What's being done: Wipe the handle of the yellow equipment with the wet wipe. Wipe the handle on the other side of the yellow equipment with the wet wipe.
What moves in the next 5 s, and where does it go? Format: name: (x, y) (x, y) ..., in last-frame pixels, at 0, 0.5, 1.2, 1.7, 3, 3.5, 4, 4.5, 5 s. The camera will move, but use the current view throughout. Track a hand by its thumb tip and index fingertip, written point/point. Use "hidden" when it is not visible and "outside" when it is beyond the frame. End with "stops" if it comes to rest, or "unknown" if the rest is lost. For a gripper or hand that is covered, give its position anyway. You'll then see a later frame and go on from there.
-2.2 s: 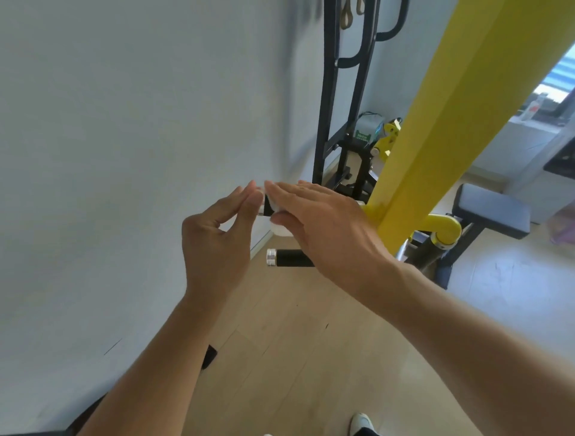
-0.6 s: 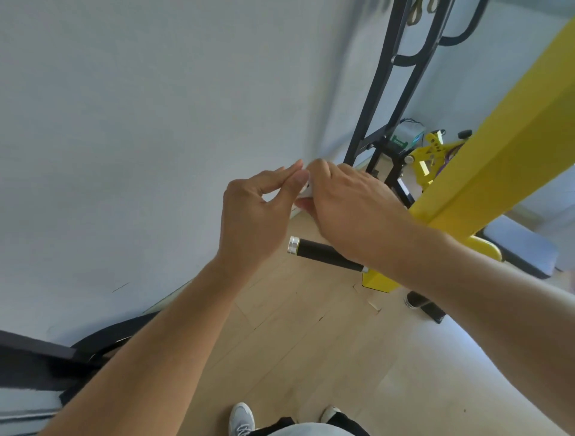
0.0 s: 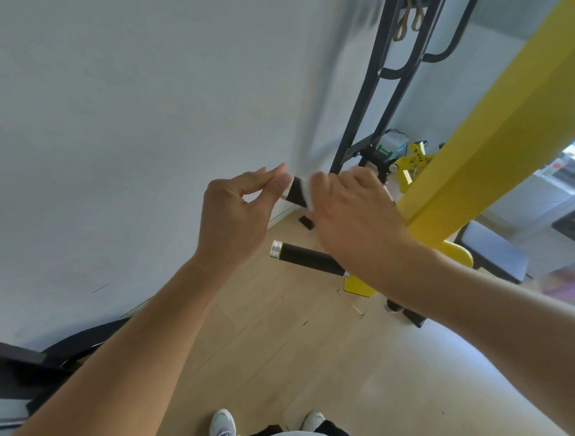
white wet wipe: (307, 194) (295, 190) (324, 220) (314, 218) outside hidden hidden hidden hidden
left hand: (288, 174)/(287, 163) (283, 175)/(282, 166) (276, 181)/(277, 175) (275, 183)/(273, 172) unknown
right hand: (316, 208)/(325, 192) (294, 205)/(310, 185) (332, 232)/(327, 175) (334, 229)/(347, 201) outside unknown

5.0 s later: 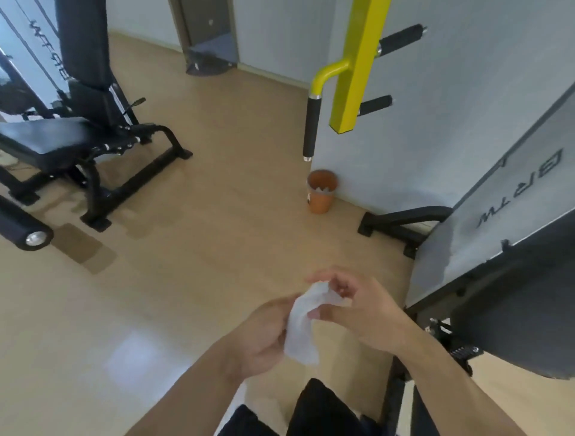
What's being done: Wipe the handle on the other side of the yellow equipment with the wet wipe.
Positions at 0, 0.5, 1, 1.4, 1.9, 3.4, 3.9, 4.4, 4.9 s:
white wet wipe: (305, 320) (321, 181) (324, 98) (314, 108) (311, 115) (307, 109) (315, 118) (306, 115) (314, 120)
left hand: (308, 301)/(330, 301) (321, 174)/(318, 180) (300, 102)/(305, 98) (310, 89)/(312, 86) (328, 76)/(330, 76) (308, 72)/(328, 69) (323, 91)/(332, 70) (318, 94)/(329, 72) (316, 99)/(329, 75)
right hand: (309, 312)/(305, 278) (326, 174)/(336, 185) (327, 102)/(320, 108) (305, 98)/(310, 96) (304, 106)/(315, 109) (308, 100)/(313, 102) (306, 111)/(314, 111) (309, 113)/(313, 99) (307, 111)/(315, 113)

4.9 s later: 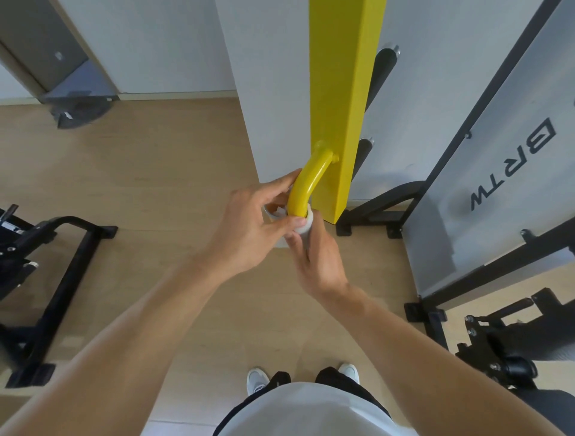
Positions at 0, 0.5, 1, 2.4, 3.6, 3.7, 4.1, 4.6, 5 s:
white wet wipe: (300, 228) (300, 236) (300, 246) (284, 228) (294, 217) (296, 220) (293, 219) (290, 214) (292, 235)
left hand: (305, 219)/(305, 172) (307, 214)/(307, 167) (312, 211)/(309, 163) (265, 237)/(261, 207) (298, 217)/(298, 208) (301, 223)/(300, 214) (300, 221)/(297, 204) (296, 217)/(297, 209) (305, 236)/(300, 219)
right hand: (288, 226)/(293, 212) (289, 236)/(297, 227) (292, 242)/(299, 232) (281, 223)/(289, 212) (302, 224)/(302, 199) (301, 234)/(305, 209) (297, 229)/(301, 206) (300, 222)/(302, 199) (298, 240)/(295, 215)

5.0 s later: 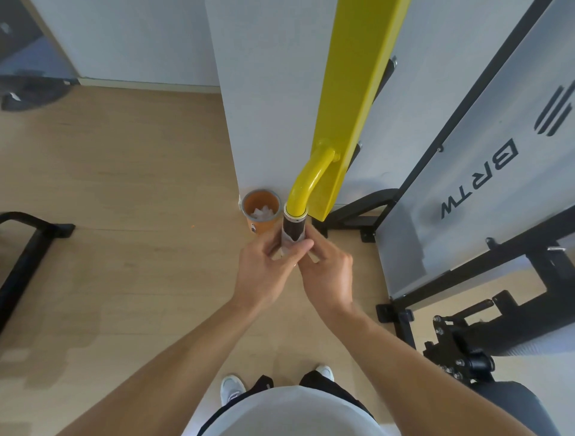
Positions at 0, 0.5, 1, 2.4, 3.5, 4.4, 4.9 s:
white wet wipe: (292, 242) (294, 249) (296, 251) (305, 288) (377, 195) (381, 83) outside
left hand: (307, 243)/(301, 225) (317, 271)/(300, 233) (299, 257)/(285, 237) (319, 171)/(312, 163) (321, 153)/(312, 148) (317, 80)/(330, 68) (370, 64)/(392, 51)
right hand: (296, 246)/(294, 221) (293, 248)/(290, 235) (285, 245)/(297, 245) (304, 279)/(294, 260) (389, 167)/(392, 169) (405, 112)/(376, 97) (329, 5)/outside

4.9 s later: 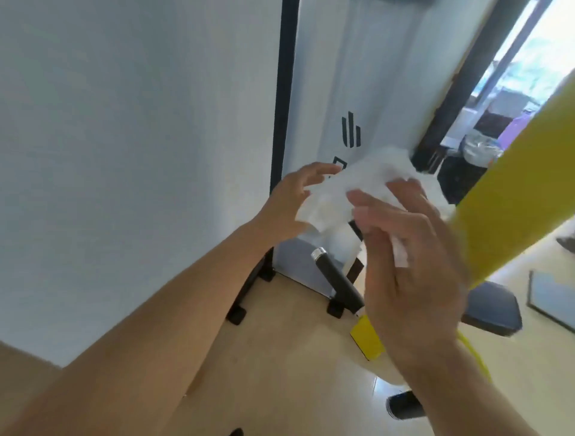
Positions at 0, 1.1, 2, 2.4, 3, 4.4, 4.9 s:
white wet wipe: (368, 189) (358, 233) (325, 220) (356, 246) (351, 238) (313, 274) (319, 257)
left hand: (324, 202)/(335, 181) (329, 193)/(343, 193) (325, 187)/(341, 194) (328, 189)/(343, 193) (326, 193)/(341, 196) (306, 251)/(315, 253) (317, 249)/(325, 255)
right hand: (377, 215)/(362, 207) (359, 249)/(378, 236) (316, 203)/(351, 218) (356, 237)/(369, 232) (350, 231)/(369, 224) (318, 278)/(322, 264) (309, 268)/(315, 262)

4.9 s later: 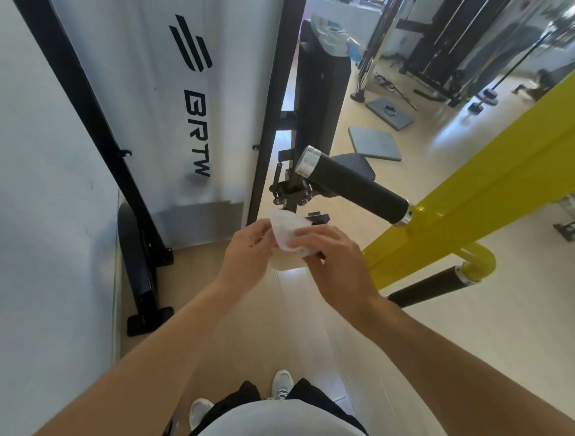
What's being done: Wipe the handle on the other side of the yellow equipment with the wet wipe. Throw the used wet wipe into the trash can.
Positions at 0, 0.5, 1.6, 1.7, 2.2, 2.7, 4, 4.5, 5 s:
white wet wipe: (289, 232) (308, 246) (289, 245) (286, 248) (289, 243) (326, 261) (320, 261) (258, 318) outside
left hand: (279, 224)/(290, 224) (285, 230)/(292, 229) (280, 232)/(287, 232) (280, 232)/(286, 232) (283, 233)/(287, 237) (281, 236)/(284, 238) (283, 238)/(287, 238) (215, 310)/(242, 310) outside
right hand: (293, 251)/(290, 240) (315, 253)/(319, 239) (283, 250)/(290, 244) (292, 253)/(297, 243) (299, 253)/(302, 241) (336, 267)/(337, 253) (337, 267)/(332, 242) (264, 304)/(257, 304) outside

